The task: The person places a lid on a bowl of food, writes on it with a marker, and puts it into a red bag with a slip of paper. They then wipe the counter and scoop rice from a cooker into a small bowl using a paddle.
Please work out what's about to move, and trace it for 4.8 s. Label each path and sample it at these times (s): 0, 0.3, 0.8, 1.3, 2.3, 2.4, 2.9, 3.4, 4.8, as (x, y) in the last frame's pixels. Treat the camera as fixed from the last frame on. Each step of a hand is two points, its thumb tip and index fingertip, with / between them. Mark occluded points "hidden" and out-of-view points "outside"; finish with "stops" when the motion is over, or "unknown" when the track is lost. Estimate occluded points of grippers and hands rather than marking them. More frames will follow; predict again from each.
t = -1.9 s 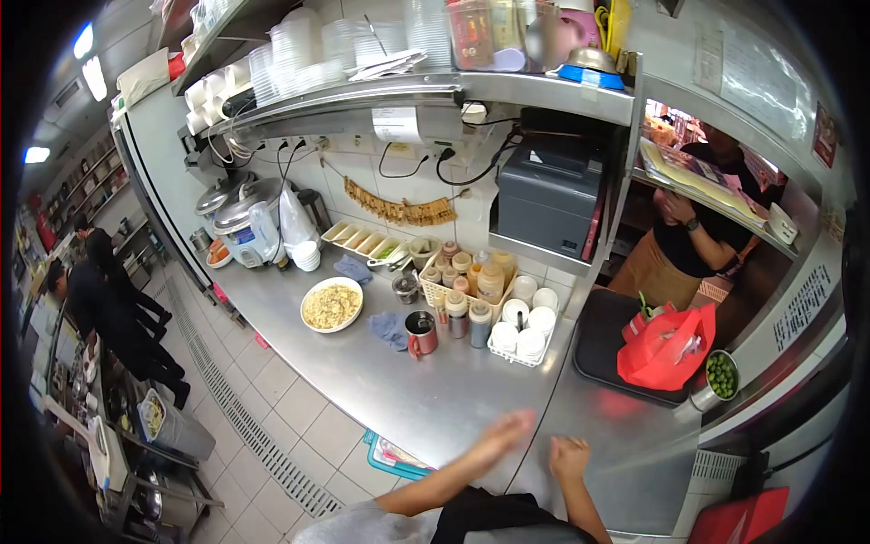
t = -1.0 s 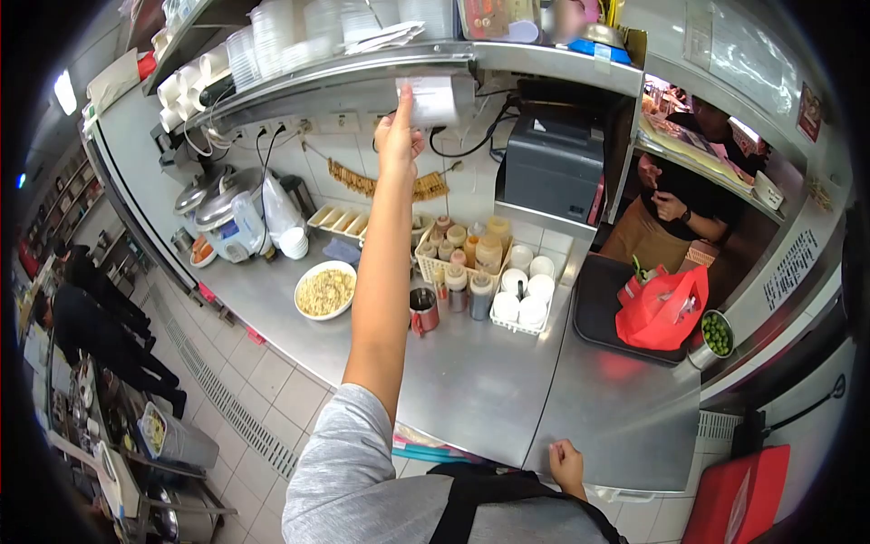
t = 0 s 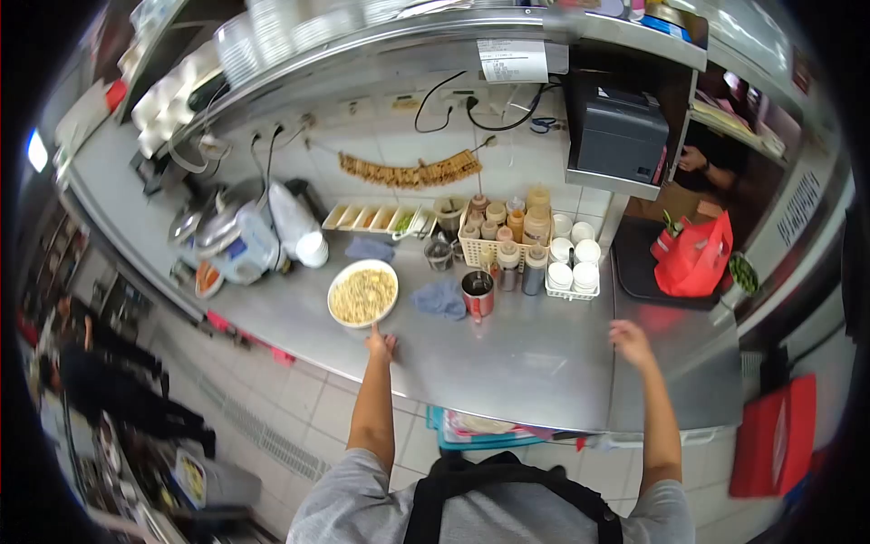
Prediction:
white plate of fried rice: (363, 294) (360, 291) (345, 320) (428, 363) (522, 359) stops
blue wiping cloth: (439, 299) (439, 299) (468, 353) (655, 415) (363, 340) stops
wooden clothespin: hidden hidden hidden hidden hidden hidden hidden (422, 165) (548, 302)
left hand: (371, 314)/(372, 325) (364, 315)/(366, 309) (329, 351)/(319, 341) (400, 387)/(392, 370) (362, 264)/(362, 259) (403, 222)/(405, 219) (444, 174)/(448, 176) (430, 166)/(435, 172) (485, 299)/(472, 264)
right hand: (613, 329)/(612, 323) (438, 343)/(437, 334) (450, 356)/(441, 347) (655, 408)/(655, 409) (488, 335)/(499, 320) (553, 360)/(564, 351) (589, 504)/(600, 503) (584, 452)/(598, 448) (542, 392)/(537, 396)

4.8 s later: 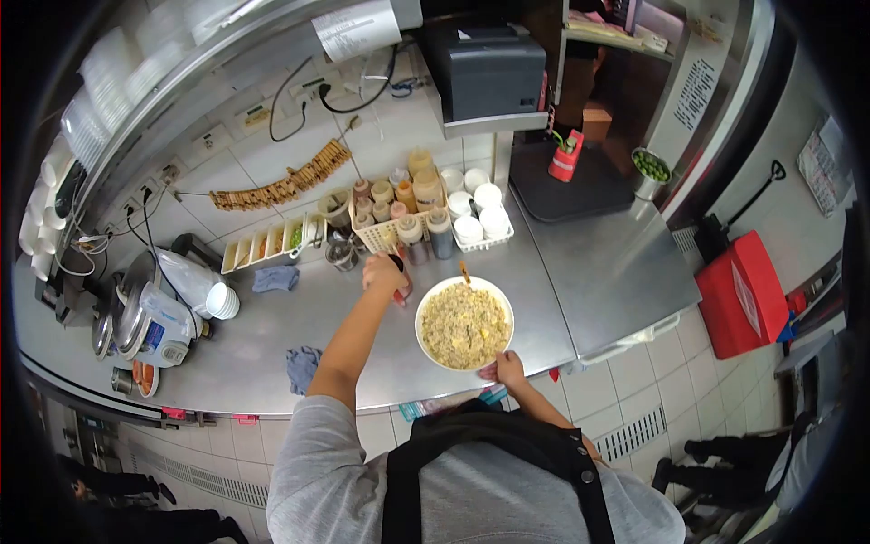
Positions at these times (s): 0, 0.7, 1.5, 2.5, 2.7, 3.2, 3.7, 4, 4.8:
white plate of fried rice: (465, 324) (480, 296) stops
red metal mug: (397, 279) (369, 264) stops
white rice paddle: hidden hidden hidden hidden hidden hidden hidden (95, 389) (106, 365)
left hand: (404, 282)/(377, 252) (380, 338)/(342, 319) (364, 532)/(369, 534) (295, 532)/(306, 533) (286, 531)/(297, 530) outside outside (201, 523)/(204, 525) (110, 373)/(109, 368)
right hand: (497, 347)/(495, 352) (446, 392)/(439, 403) (311, 520)/(318, 523) (206, 445)/(212, 448) (199, 450)/(205, 452) (185, 496)/(191, 498) (151, 451)/(153, 450) (92, 369)/(95, 366) (118, 375)/(117, 366)

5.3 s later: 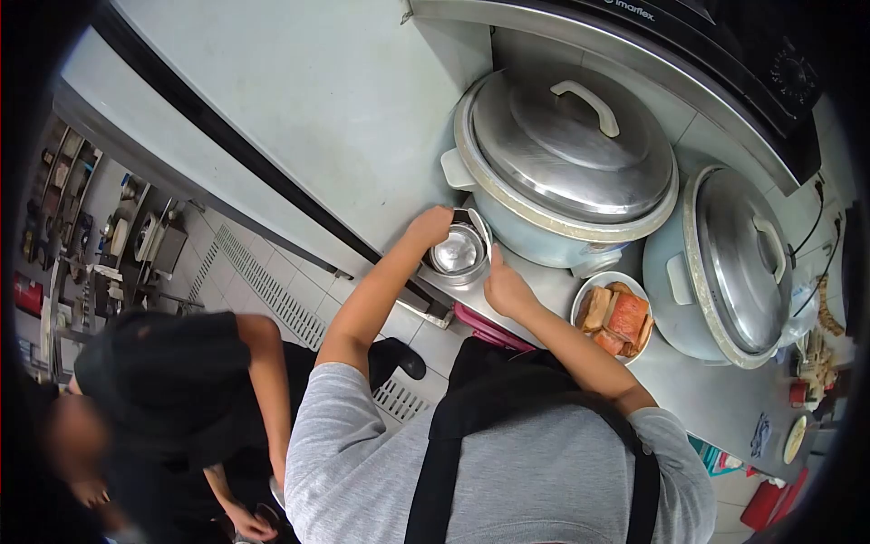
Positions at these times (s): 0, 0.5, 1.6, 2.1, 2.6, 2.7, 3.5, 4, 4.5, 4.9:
white rice paddle: (483, 231) (473, 234) (446, 193) (449, 196) (438, 193) (467, 151) (625, 76) (720, 147) (483, 165) (534, 134)
steel rice cooker lid: (571, 140) (571, 140) (571, 140) (571, 140) (571, 140) (571, 140) (631, 146) (715, 206) (742, 228) (742, 228)
small metal bowl: (457, 250) (450, 245) (435, 236) (426, 228) (436, 236) (444, 233) (430, 231) (460, 226) (496, 225) (450, 253)
left hand: (443, 223)/(446, 214) (435, 227)/(437, 214) (436, 223)/(425, 226) (428, 229)/(408, 225) (441, 243)/(423, 235) (444, 246)/(427, 234) (423, 234)/(421, 231) (425, 224)/(454, 212) (425, 212)/(497, 182) (395, 254)/(459, 224)
right hand: (490, 276)/(501, 244) (482, 276)/(491, 246) (446, 234)/(460, 218) (459, 238)/(470, 221) (487, 213)/(500, 205) (524, 172)/(533, 169) (666, 92)/(674, 66) (736, 169)/(744, 153) (524, 191)/(529, 184) (555, 135)/(566, 139)

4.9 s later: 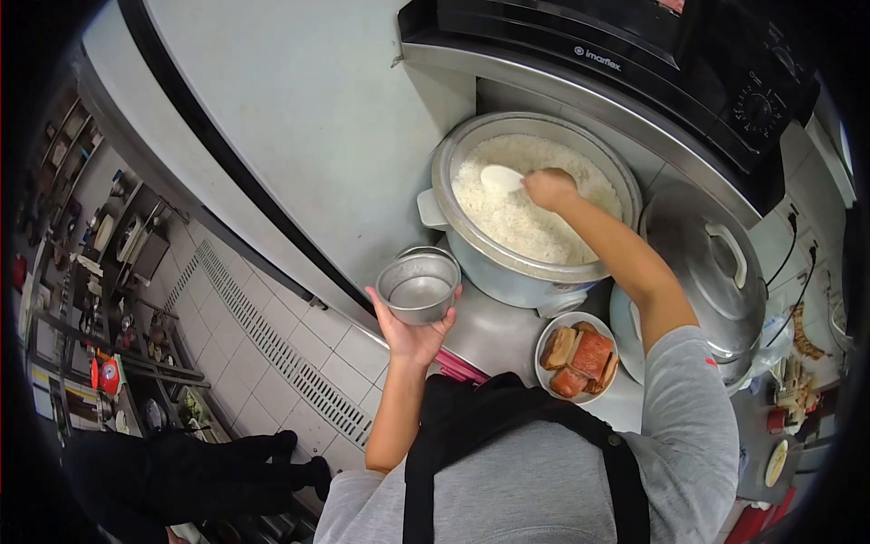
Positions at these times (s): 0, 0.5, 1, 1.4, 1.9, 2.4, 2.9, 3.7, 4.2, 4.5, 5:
white rice paddle: (504, 178) (549, 247) (543, 174) (551, 172) (556, 238) (568, 223) (542, 177) (572, 171) (537, 150) (527, 169) (525, 173)
small metal bowl: (419, 287) (428, 261) (532, 186) (492, 178) (470, 189) (483, 196) (523, 186) (513, 175) (496, 176) (512, 174) (513, 180)
left hand: (366, 283)/(428, 260) (375, 246)/(430, 236) (491, 146)/(528, 163) (448, 150)/(493, 159) (424, 164)/(472, 166) (451, 156)/(487, 170) (494, 146)/(524, 160) (474, 144)/(517, 152) (463, 144)/(508, 158) (483, 136)/(518, 152) (494, 142)/(506, 146)
right hand: (527, 180)/(537, 184) (556, 243)/(568, 248) (579, 191)/(585, 189) (576, 174)/(578, 169) (567, 240)/(581, 242) (587, 214)/(604, 231) (582, 212)/(583, 198) (583, 176)/(565, 166) (571, 178)/(556, 156) (556, 192)/(539, 173) (555, 182)/(535, 171)

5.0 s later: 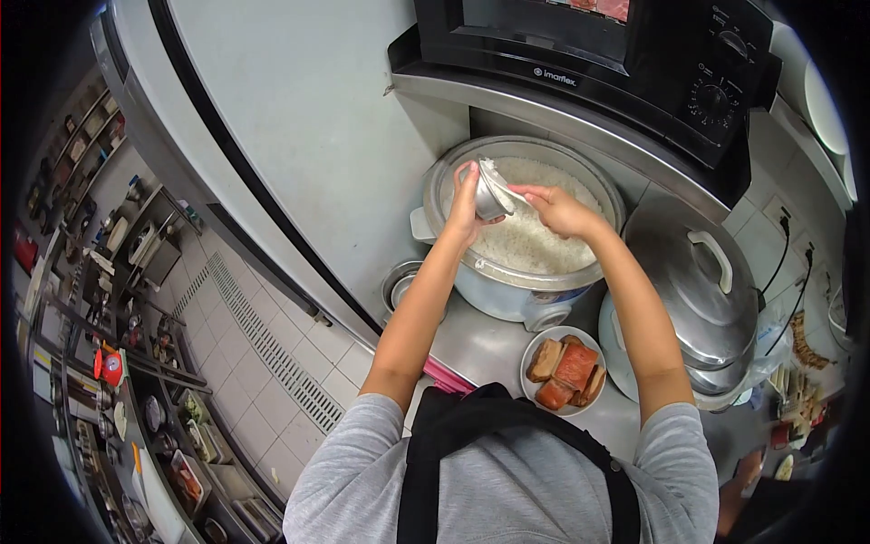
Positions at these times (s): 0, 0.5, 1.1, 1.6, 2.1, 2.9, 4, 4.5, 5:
white rice paddle: (500, 188) (472, 182) (576, 210) (574, 208) (571, 206) (536, 260) (545, 235) (539, 229) (538, 231)
small metal bowl: (489, 194) (463, 189) (400, 281) (222, 507) outside hidden hidden hidden hidden
small metal bowl: (404, 288) (404, 288) (404, 288) (404, 288) (404, 288) (404, 288) (422, 297) (418, 296) (420, 304)
left hand: (469, 159)/(485, 164) (426, 167)/(467, 166) (347, 282)/(397, 256) (217, 534)/(209, 503) outside (371, 327)/(376, 322) (430, 294)/(427, 286) (421, 276)/(414, 276) (410, 286)/(413, 281)
right hand: (527, 195)/(510, 186) (497, 191)/(482, 187) (594, 241)/(588, 240) (482, 241)/(490, 238) (547, 233)/(548, 243) (541, 289)/(542, 293) (551, 268)/(550, 270) (544, 261)/(539, 266) (543, 263)/(539, 268)

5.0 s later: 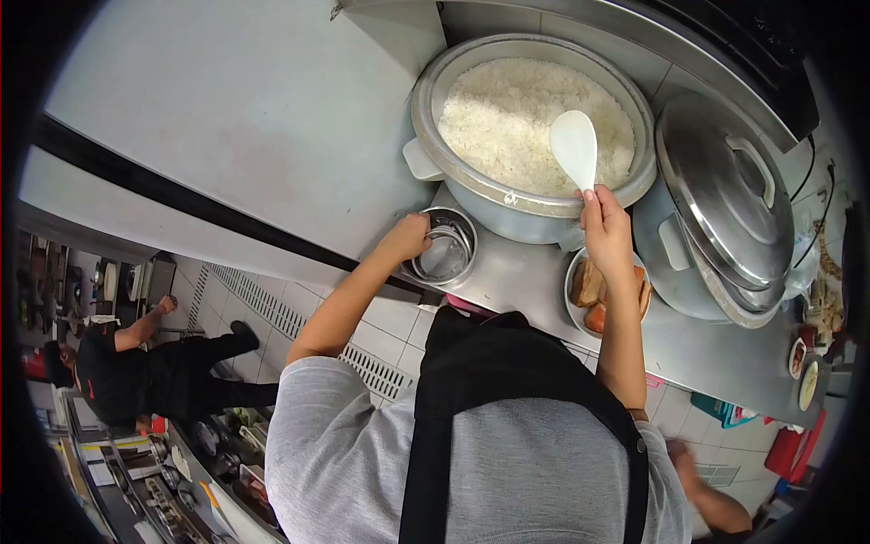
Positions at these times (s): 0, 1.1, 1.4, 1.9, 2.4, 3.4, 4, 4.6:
white rice paddle: (575, 150) (429, 198) (420, 191) (432, 202) (415, 215) (518, 73) (517, 141) (563, 99)
small metal bowl: (440, 250) (419, 232) (406, 227) (395, 228) (391, 232) (386, 260) (422, 156) (513, 115)
left hand: (423, 232)/(424, 225) (424, 225)/(413, 229) (416, 224)/(402, 227) (405, 241)/(381, 230) (411, 242)/(387, 233) (333, 265)/(389, 232) (372, 159)/(417, 133) (490, 67)/(521, 99)
right hand: (589, 189)/(581, 194) (428, 246)/(441, 230) (420, 241)/(430, 216) (446, 229)/(447, 214) (420, 235)/(422, 209) (540, 66)/(547, 69) (542, 144)/(560, 142) (589, 115)/(600, 122)

